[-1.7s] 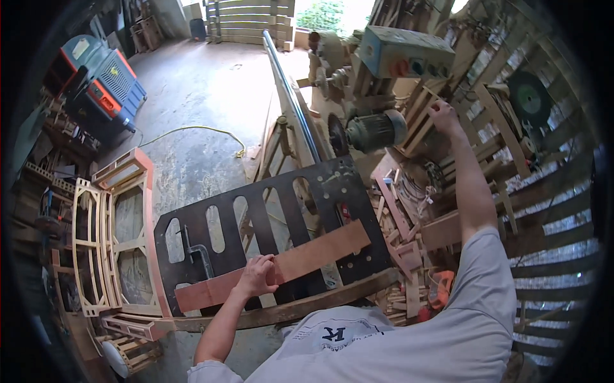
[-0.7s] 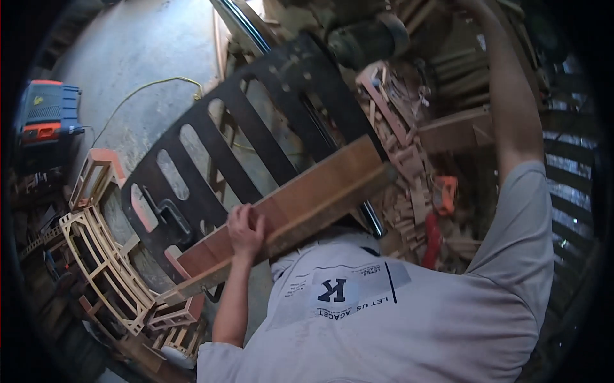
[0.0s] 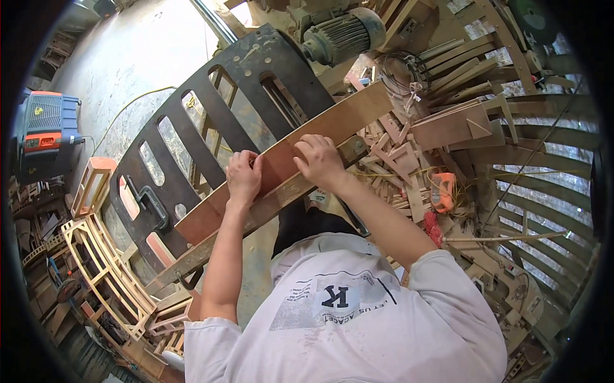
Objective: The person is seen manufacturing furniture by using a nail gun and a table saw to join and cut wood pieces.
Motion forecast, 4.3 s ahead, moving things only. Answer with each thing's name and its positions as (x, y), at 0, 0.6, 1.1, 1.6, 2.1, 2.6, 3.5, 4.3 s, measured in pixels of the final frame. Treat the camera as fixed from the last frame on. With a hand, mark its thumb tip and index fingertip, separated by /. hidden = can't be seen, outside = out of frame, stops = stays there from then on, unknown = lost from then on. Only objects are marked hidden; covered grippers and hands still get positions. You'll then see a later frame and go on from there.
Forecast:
reddish plywood strip with tan end: (280, 161) (281, 160) (282, 159) (277, 153) (278, 152) (277, 150) (276, 145) (272, 143)
black slotted sliding saw table: (225, 139) (225, 139) (225, 129) (219, 125) (218, 124) (215, 122) (210, 119) (207, 115)
left hand: (262, 158)/(255, 160) (234, 170)/(231, 172) (244, 165)/(239, 167) (240, 158)/(232, 156) (238, 158)/(233, 161) (237, 159)/(232, 160) (234, 156)/(228, 161) (232, 152)/(226, 158)
right hand: (298, 158)/(300, 150) (295, 164)/(302, 161) (297, 160)/(304, 160) (295, 155)/(302, 155) (292, 155)/(299, 156) (291, 156)/(298, 157) (286, 153)/(292, 154) (283, 148)/(290, 149)

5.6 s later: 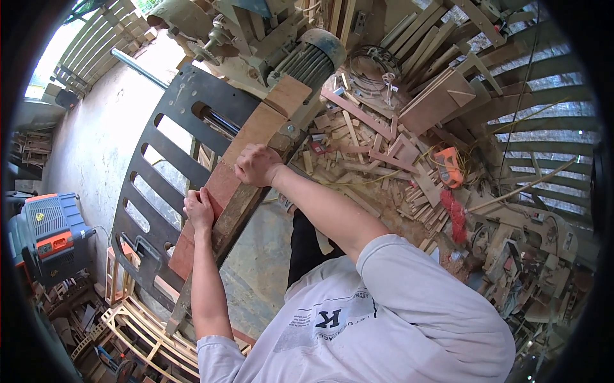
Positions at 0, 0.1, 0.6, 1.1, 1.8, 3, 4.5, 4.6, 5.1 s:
reddish plywood strip with tan end: (226, 176) (227, 173) (183, 224) (226, 311) outside outside outside outside outside
left hand: (202, 188)/(199, 195) (204, 185)/(200, 191) (170, 213)/(171, 229) (235, 337)/(247, 325) outside outside outside outside outside
right hand: (238, 168)/(244, 166) (240, 166)/(246, 164) outside (298, 14)/(294, 16) (188, 196)/(180, 195) outside outside outside outside

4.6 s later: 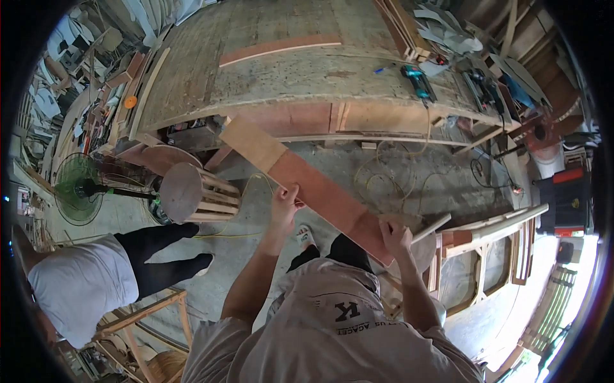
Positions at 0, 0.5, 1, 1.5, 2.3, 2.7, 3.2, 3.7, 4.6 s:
reddish plywood strip with tan end: (309, 187) (306, 104) (287, 53) (267, 46) (224, 47) (166, 79) (170, 81) (169, 91) (169, 91)
reddish plywood strip: (279, 47) (279, 47) (279, 47) (266, 48) (226, 41) (171, 70) hidden hidden hidden
left hand: (294, 185)/(296, 186) (296, 101)/(298, 108) (257, 80)/(251, 84) (254, 64)/(257, 43) (207, 71)/(201, 64) (167, 101)/(159, 101) (171, 101)/(165, 94) (180, 121)/(176, 126) (141, 138)/(141, 141)
right hand: (382, 225)/(386, 228) (374, 130)/(381, 142) (324, 37)/(333, 41) (309, 75)/(309, 76) (281, 91)/(286, 95) (274, 84)/(280, 89) (282, 100)/(284, 102) (291, 102)/(295, 104) (258, 79)/(261, 80)

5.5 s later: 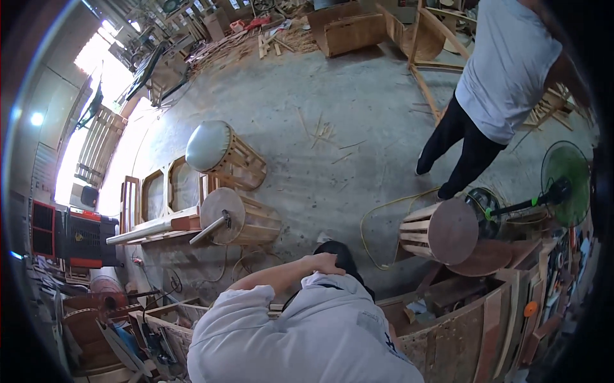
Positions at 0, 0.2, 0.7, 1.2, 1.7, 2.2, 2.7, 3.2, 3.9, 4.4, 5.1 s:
left hand: (344, 272)/(329, 268) (319, 263)/(299, 270) (272, 248)/(271, 260) (275, 271)/(279, 284) (264, 251)/(267, 259) (283, 207)/(279, 216) (261, 202)/(259, 208) (362, 132)/(360, 135) (416, 187)/(415, 187) (469, 83)/(469, 85) (541, 94)/(539, 90)
right hand: (377, 324)/(378, 322) (372, 314)/(372, 314) (356, 296)/(356, 300) (379, 294)/(379, 300) (379, 245)/(379, 256) (339, 213)/(347, 216) (341, 241)/(344, 241) (323, 279)/(323, 281) (353, 276)/(350, 276) (427, 194)/(425, 197) (515, 143)/(512, 148)

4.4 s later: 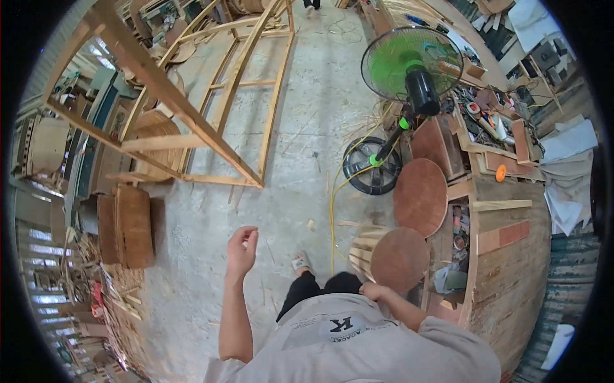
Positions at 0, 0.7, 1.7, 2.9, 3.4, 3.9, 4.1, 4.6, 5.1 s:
left hand: (254, 233)/(255, 230) (281, 38)/(276, 39) outside outside outside outside outside outside outside
right hand: (360, 299)/(361, 298) (327, 123)/(331, 129) (350, 36)/(349, 36) outside outside outside outside outside outside

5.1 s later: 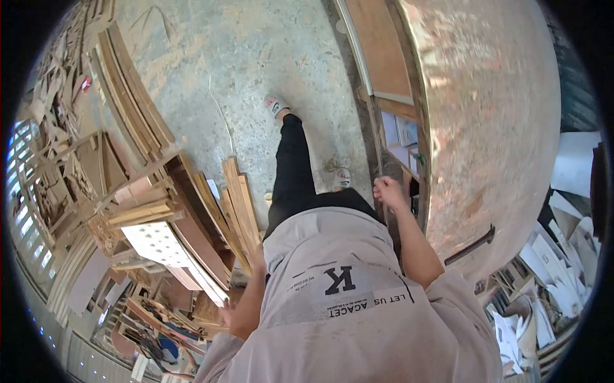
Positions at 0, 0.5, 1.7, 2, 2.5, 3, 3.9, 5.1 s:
left hand: (259, 243)/(255, 237) (130, 13)/(138, 12) unknown
right hand: (375, 179)/(375, 184) (328, 34)/(330, 46) unknown

